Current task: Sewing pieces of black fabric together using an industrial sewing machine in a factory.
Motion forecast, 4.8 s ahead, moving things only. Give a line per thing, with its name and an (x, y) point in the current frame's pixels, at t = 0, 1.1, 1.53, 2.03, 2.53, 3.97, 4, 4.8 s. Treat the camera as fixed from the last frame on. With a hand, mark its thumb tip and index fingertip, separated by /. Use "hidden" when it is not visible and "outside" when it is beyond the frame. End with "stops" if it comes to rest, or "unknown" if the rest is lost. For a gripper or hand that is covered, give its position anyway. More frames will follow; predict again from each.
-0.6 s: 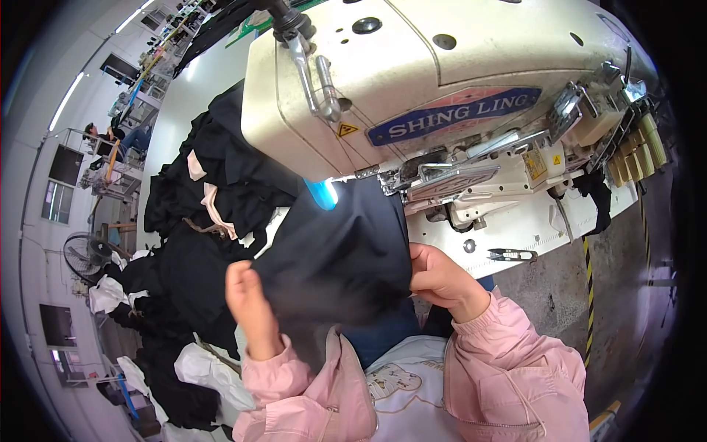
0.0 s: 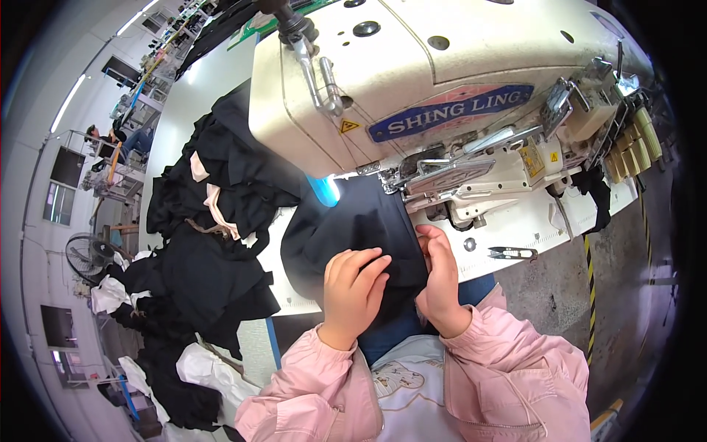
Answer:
black fabric garment: (356, 234) (340, 253) (332, 235) (321, 236) stops
left hand: (385, 276)/(387, 259) (265, 242)/(240, 220) (386, 256)/(392, 230) (402, 250)/(392, 212) (410, 261)/(401, 215) (409, 261)/(401, 214) (409, 262)/(401, 215) (393, 244)/(380, 203)
right hand: (422, 242)/(416, 229) (395, 255)/(396, 243) (401, 237)/(397, 233) (398, 235)/(392, 232) (402, 239)/(403, 248) (403, 227)/(396, 224) (403, 228)/(396, 225) (396, 231)/(398, 232)

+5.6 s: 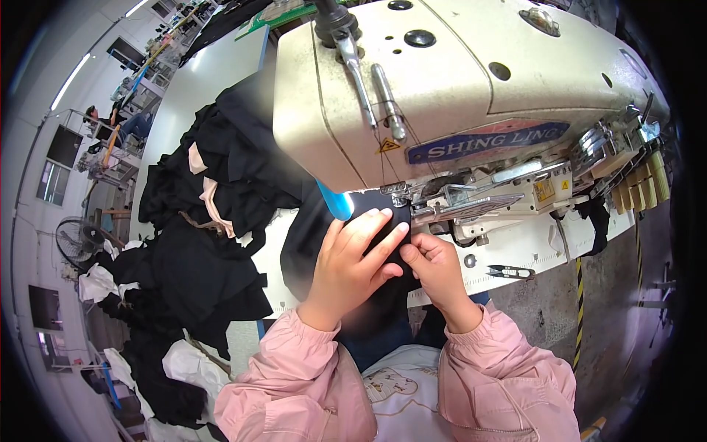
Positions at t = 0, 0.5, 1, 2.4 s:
black fabric garment: (324, 241) (322, 242) (321, 245) (349, 240)
left hand: (407, 269)/(403, 226) (409, 267)/(406, 219) (410, 270)/(405, 222) (400, 287)/(404, 262)
right hand: (401, 248)/(396, 250) (401, 243)/(394, 241) (403, 241)/(396, 238) (409, 251)/(406, 237)

